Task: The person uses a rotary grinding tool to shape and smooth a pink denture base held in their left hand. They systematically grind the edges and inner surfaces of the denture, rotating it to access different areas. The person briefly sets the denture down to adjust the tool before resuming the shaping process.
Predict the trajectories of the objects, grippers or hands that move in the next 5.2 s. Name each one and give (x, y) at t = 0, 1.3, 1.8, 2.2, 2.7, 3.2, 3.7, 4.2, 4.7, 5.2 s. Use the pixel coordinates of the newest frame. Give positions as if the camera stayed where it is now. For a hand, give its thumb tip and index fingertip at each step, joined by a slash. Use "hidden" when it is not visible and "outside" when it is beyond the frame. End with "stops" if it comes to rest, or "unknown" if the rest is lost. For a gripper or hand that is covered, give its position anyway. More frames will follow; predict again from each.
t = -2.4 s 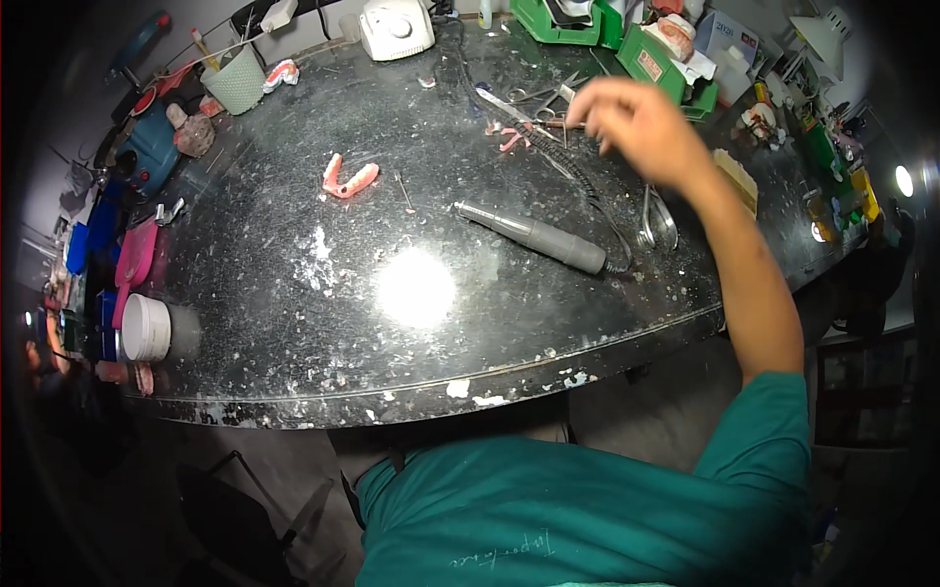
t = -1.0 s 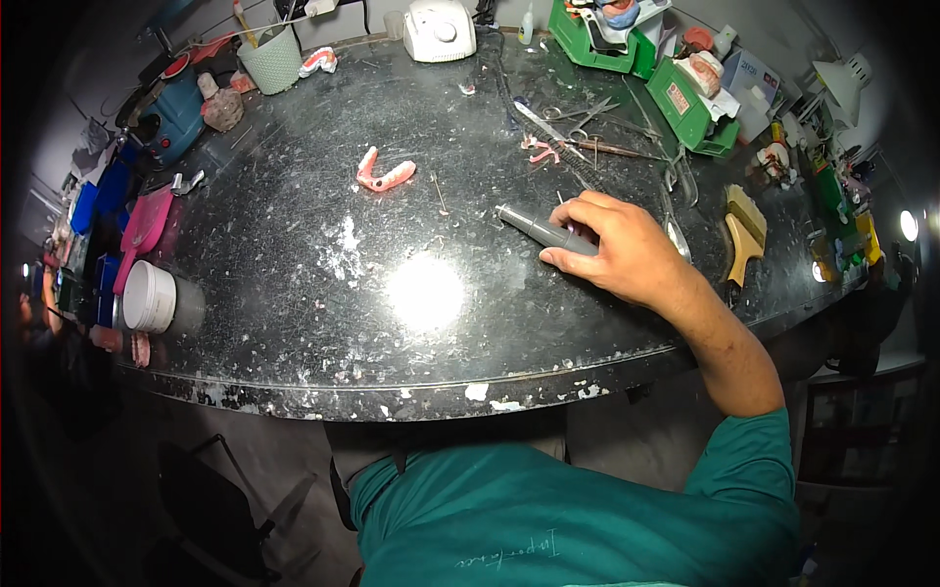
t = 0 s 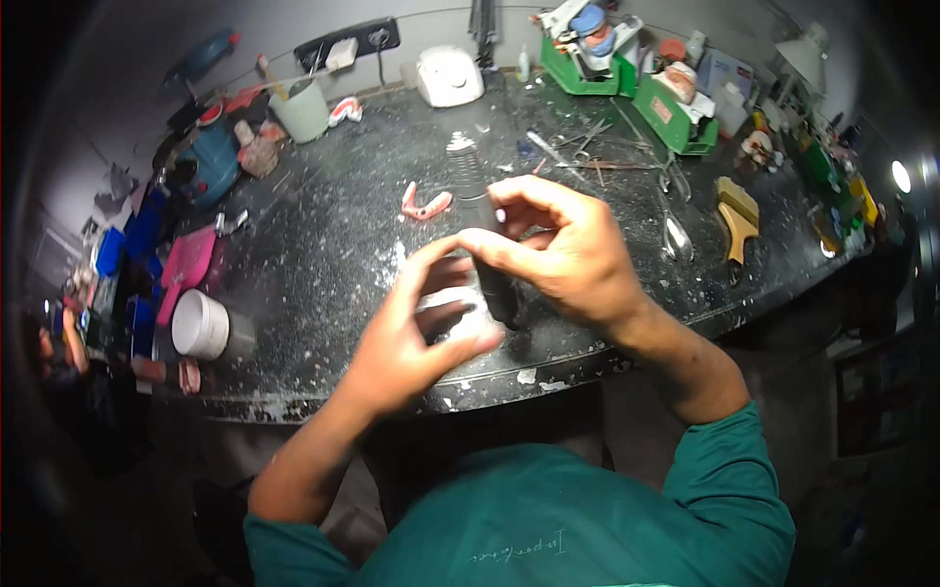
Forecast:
gray rotary grinding handpiece: (495, 271) (472, 235) (504, 230) (524, 243) (591, 328) (590, 153) (534, 268) (526, 283) stops
small pink grinding bur: (501, 214) (499, 142) (532, 144) (593, 167) (523, 166) (463, 170) (433, 197) (424, 215) stops
left hand: (474, 334)/(445, 256) (470, 272)/(474, 263) (502, 272)/(491, 261) (527, 294)/(512, 272) (545, 296)/(577, 288) (408, 233)/(411, 199) (401, 226)/(395, 195) (408, 231)/(401, 200) stops
right hand: (476, 244)/(482, 212) (506, 106)/(495, 105) (538, 111)/(525, 115) (472, 245)/(511, 265) (585, 394)/(582, 394) (512, 176)/(492, 161) (457, 241)/(463, 199) (452, 265)/(455, 221) (450, 267)/(456, 223) (450, 266)/(447, 222)

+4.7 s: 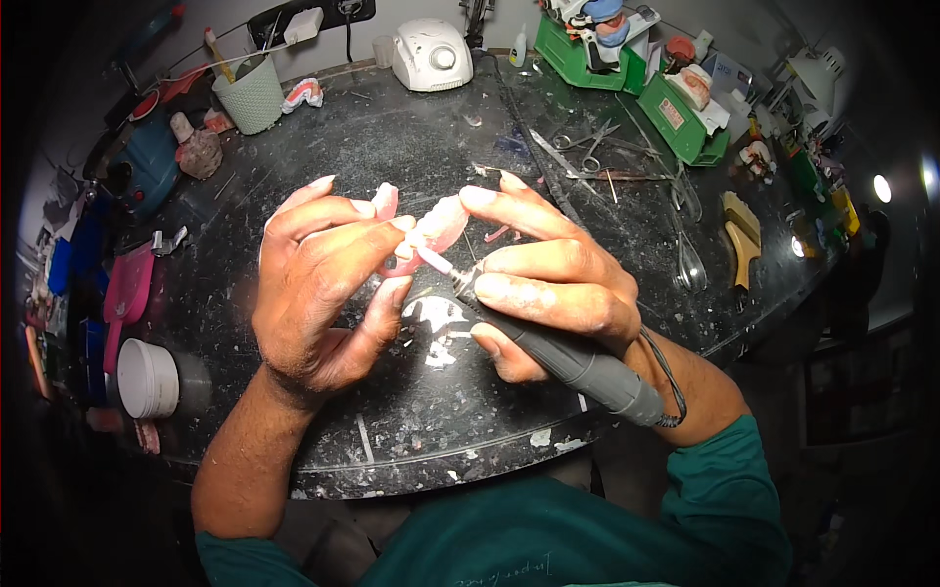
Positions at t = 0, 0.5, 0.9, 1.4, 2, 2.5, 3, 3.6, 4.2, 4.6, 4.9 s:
small pink grinding bur: (435, 260) (431, 268) (432, 262) (433, 260) (434, 268) (436, 255) (435, 260) (438, 260) (437, 263) (437, 256) (449, 245)
right hand: (472, 339)/(495, 292) (468, 332)/(486, 294) (470, 340)/(494, 286) (470, 335)/(494, 280) (472, 337)/(495, 281) (474, 333)/(495, 278) (473, 332)/(499, 276) (476, 331)/(497, 280) (480, 324)/(501, 277) (475, 314)/(494, 274) (470, 324)/(488, 273)

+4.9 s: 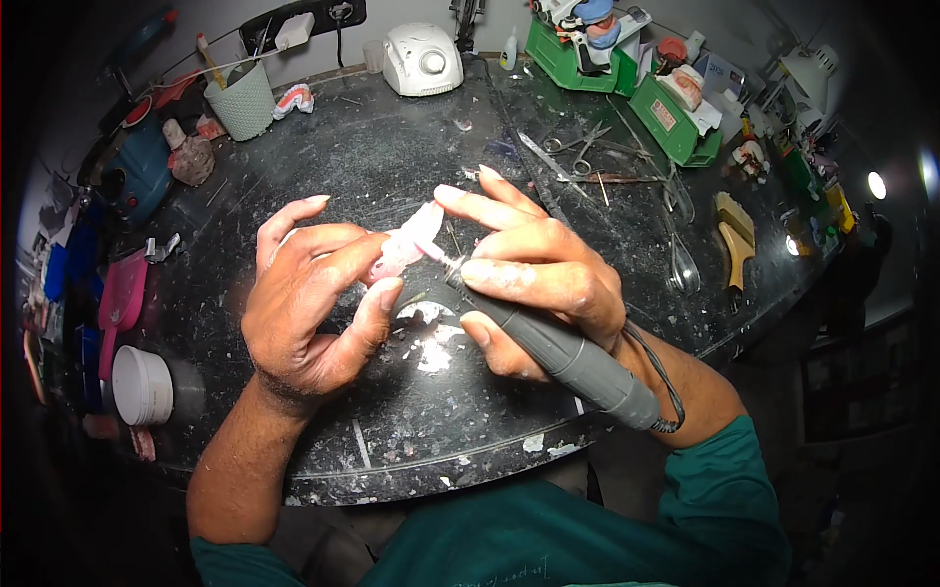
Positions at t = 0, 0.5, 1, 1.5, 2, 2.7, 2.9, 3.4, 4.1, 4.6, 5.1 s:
gray rotary grinding handpiece: (558, 348) (555, 350) (552, 351) (547, 346) (547, 346) (539, 359) (542, 357) (547, 354) (554, 352) stops
small pink grinding bur: (433, 251) (424, 255) (421, 259) (427, 239) (430, 236) (410, 262) (415, 255) (421, 251) (427, 252) (428, 247) (430, 243)

